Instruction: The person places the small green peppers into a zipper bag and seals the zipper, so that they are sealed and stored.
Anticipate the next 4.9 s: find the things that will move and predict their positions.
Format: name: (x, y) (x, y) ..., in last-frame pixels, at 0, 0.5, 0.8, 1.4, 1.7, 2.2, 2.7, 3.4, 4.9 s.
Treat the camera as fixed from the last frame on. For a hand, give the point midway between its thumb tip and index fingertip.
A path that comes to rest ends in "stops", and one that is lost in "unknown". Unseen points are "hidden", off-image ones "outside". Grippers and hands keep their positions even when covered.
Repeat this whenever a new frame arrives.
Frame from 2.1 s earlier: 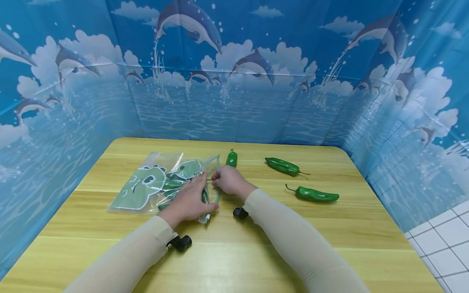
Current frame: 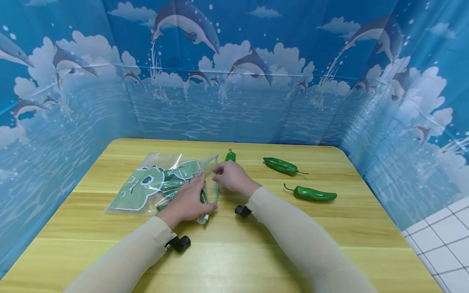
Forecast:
right hand: (220, 175) (241, 167) (251, 167) (270, 167) (279, 167) (294, 172) (304, 181) (311, 193) (313, 194)

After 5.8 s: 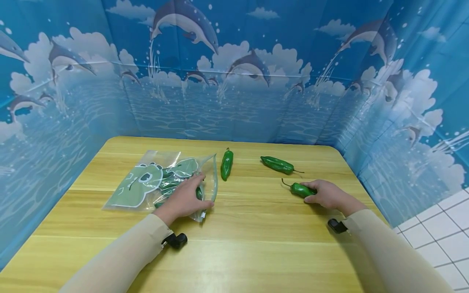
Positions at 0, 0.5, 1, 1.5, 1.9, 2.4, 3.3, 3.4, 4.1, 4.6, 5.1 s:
small green pepper: (308, 191) (285, 177) (248, 175) (227, 177) (218, 176) (214, 174) (210, 173) (209, 173) (202, 173) (196, 172) (192, 173)
right hand: (308, 192) (290, 177) (255, 174) (235, 176) (228, 175) (221, 174) (217, 173) (215, 173) stops

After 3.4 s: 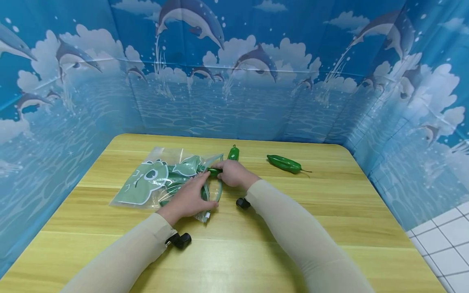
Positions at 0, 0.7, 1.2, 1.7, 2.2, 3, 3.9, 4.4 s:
small green pepper: (214, 172) (207, 172) (201, 171) (197, 171) (194, 171) (190, 170) stops
right hand: (221, 172) (219, 172) (218, 173) (218, 172) (217, 172) (216, 171) (220, 170) (233, 162)

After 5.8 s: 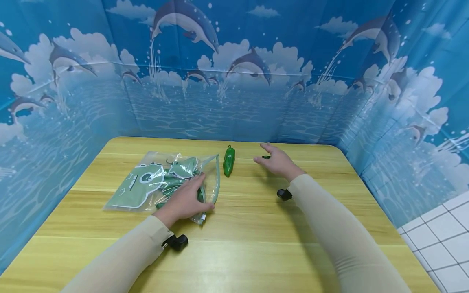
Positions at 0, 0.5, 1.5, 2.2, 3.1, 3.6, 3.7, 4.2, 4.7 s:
small green pepper: (267, 158) (267, 158) (276, 163) (275, 164) (273, 164) (271, 163) (270, 163) (261, 157) (234, 162)
right hand: (264, 150) (273, 156) (279, 163) (280, 163) (280, 163) (280, 163) (280, 163) (272, 159) (250, 163)

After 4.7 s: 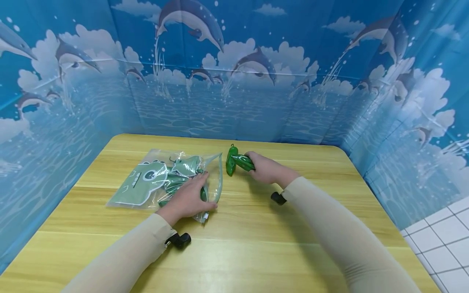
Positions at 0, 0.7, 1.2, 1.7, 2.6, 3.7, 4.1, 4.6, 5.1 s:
small green pepper: (246, 163) (225, 180) (219, 179) (218, 178) (213, 178) (211, 180) stops
right hand: (253, 163) (233, 179) (226, 177) (227, 180) (223, 177) (220, 179) (228, 184) (228, 180) (226, 179)

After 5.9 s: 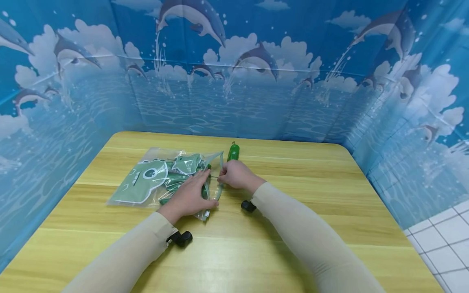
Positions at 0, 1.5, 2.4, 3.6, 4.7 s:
small green pepper: (233, 153) (233, 153) (233, 153) (234, 160) (233, 163)
right hand: (226, 181) (219, 178) (227, 164) (243, 156) (238, 162)

